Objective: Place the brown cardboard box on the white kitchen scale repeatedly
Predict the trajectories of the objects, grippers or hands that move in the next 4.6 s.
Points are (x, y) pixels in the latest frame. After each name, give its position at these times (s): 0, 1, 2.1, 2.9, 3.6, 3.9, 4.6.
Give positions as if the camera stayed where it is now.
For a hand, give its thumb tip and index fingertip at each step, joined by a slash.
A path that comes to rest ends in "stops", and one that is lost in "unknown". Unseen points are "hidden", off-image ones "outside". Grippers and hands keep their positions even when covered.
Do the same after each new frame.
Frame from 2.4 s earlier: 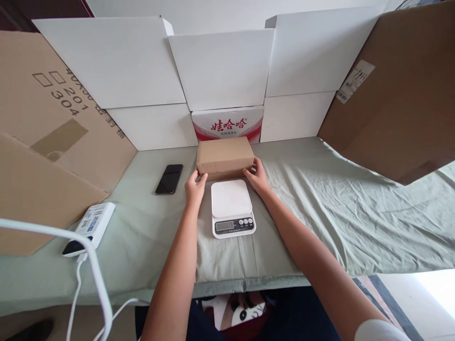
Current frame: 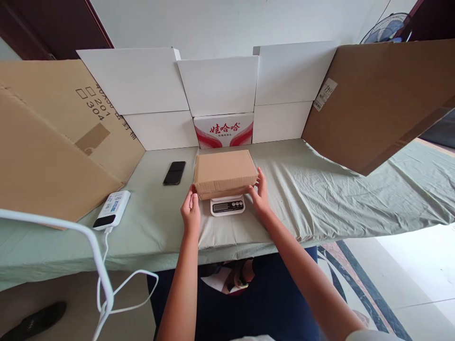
small brown cardboard box: (225, 174) (224, 161) (222, 156) (222, 151) (228, 172) stops
left hand: (195, 193)/(195, 186) (197, 183)/(196, 175) (200, 165)/(203, 163) (199, 166)/(202, 162) (198, 196)/(200, 186) (197, 196)/(198, 186) (194, 197)/(197, 186)
right hand: (249, 185)/(257, 168) (245, 173)/(255, 154) (237, 162)/(245, 149) (238, 164)/(247, 148) (248, 186)/(258, 168) stops

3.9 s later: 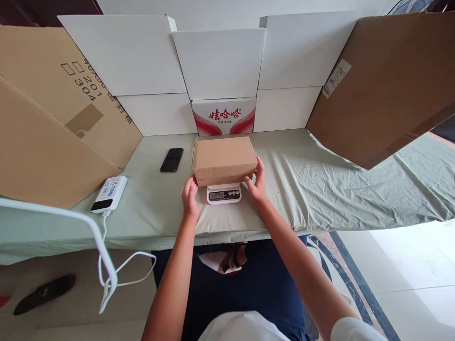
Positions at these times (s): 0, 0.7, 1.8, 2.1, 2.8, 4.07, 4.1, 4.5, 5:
right hand: (245, 177)/(256, 157) (245, 177)/(256, 157) (250, 174)/(257, 158) (251, 173)/(257, 158) stops

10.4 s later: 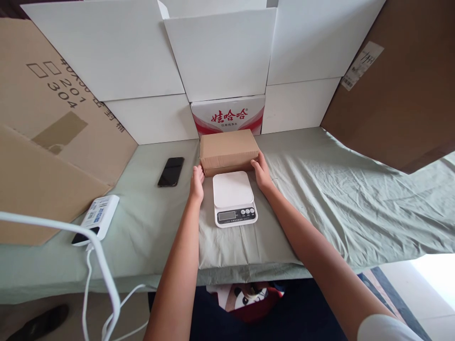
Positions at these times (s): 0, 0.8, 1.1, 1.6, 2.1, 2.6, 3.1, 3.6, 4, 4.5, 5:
small brown cardboard box: (229, 152) (229, 152) (229, 147) (235, 172) stops
left hand: (192, 164)/(202, 160) (192, 164)/(204, 160) (190, 170)/(197, 159) (189, 208)/(200, 187) (189, 211)/(198, 190) (189, 209)/(194, 188) (184, 202)/(189, 183) (180, 205)/(189, 185) (181, 204)/(191, 184) (180, 203)/(191, 184) (171, 202)/(188, 185)
right hand: (251, 161)/(251, 147) (252, 160)/(252, 146) (254, 164)/(257, 146) (267, 191)/(269, 169) (267, 191)/(268, 171) (268, 191)/(270, 172) (283, 180)/(282, 170) (274, 180)/(270, 177) (276, 181)/(280, 192) (273, 182)/(283, 193) (274, 182)/(284, 193)

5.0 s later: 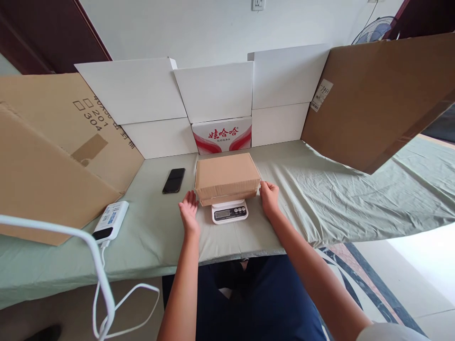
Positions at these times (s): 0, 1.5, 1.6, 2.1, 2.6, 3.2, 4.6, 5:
small brown cardboard box: (227, 179) (227, 179) (227, 179) (226, 163) (222, 160) stops
left hand: (176, 202)/(189, 190) (178, 201)/(194, 194) (179, 201)/(193, 193) (186, 187)/(194, 177) (196, 169)/(201, 167) (182, 170)/(190, 166) (203, 174)/(204, 169) (203, 174)/(204, 169)
right hand: (260, 184)/(269, 192) (262, 183)/(269, 193) (262, 181)/(267, 192) (249, 173)/(255, 155) (239, 165)/(244, 154) (248, 163)/(255, 153) (240, 169)/(243, 158) (240, 169)/(242, 158)

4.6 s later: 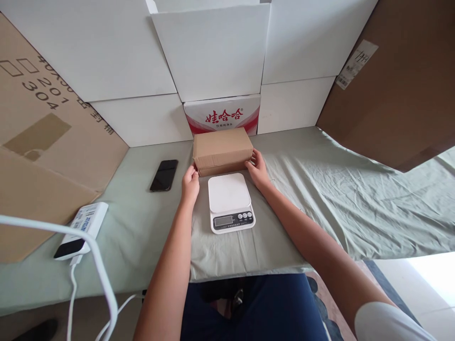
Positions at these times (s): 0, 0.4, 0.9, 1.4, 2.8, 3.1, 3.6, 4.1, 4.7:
small brown cardboard box: (223, 152) (223, 152) (223, 146) (230, 176) (228, 179) (228, 179) (228, 179) (225, 141) (225, 152)
left hand: (199, 169)/(200, 162) (199, 169)/(200, 162) (200, 166)/(197, 158) (200, 209)/(190, 191) (185, 215)/(181, 195) (179, 213)/(184, 196) (183, 218)/(190, 197) (179, 173)/(187, 157) (186, 165)/(195, 160)
right hand: (245, 163)/(248, 149) (245, 163)/(247, 149) (242, 163)/(251, 142) (260, 202)/(272, 173) (275, 188)/(273, 186) (274, 189)/(272, 190) (268, 194)/(270, 175) (252, 171)/(266, 141) (244, 161)/(254, 142)

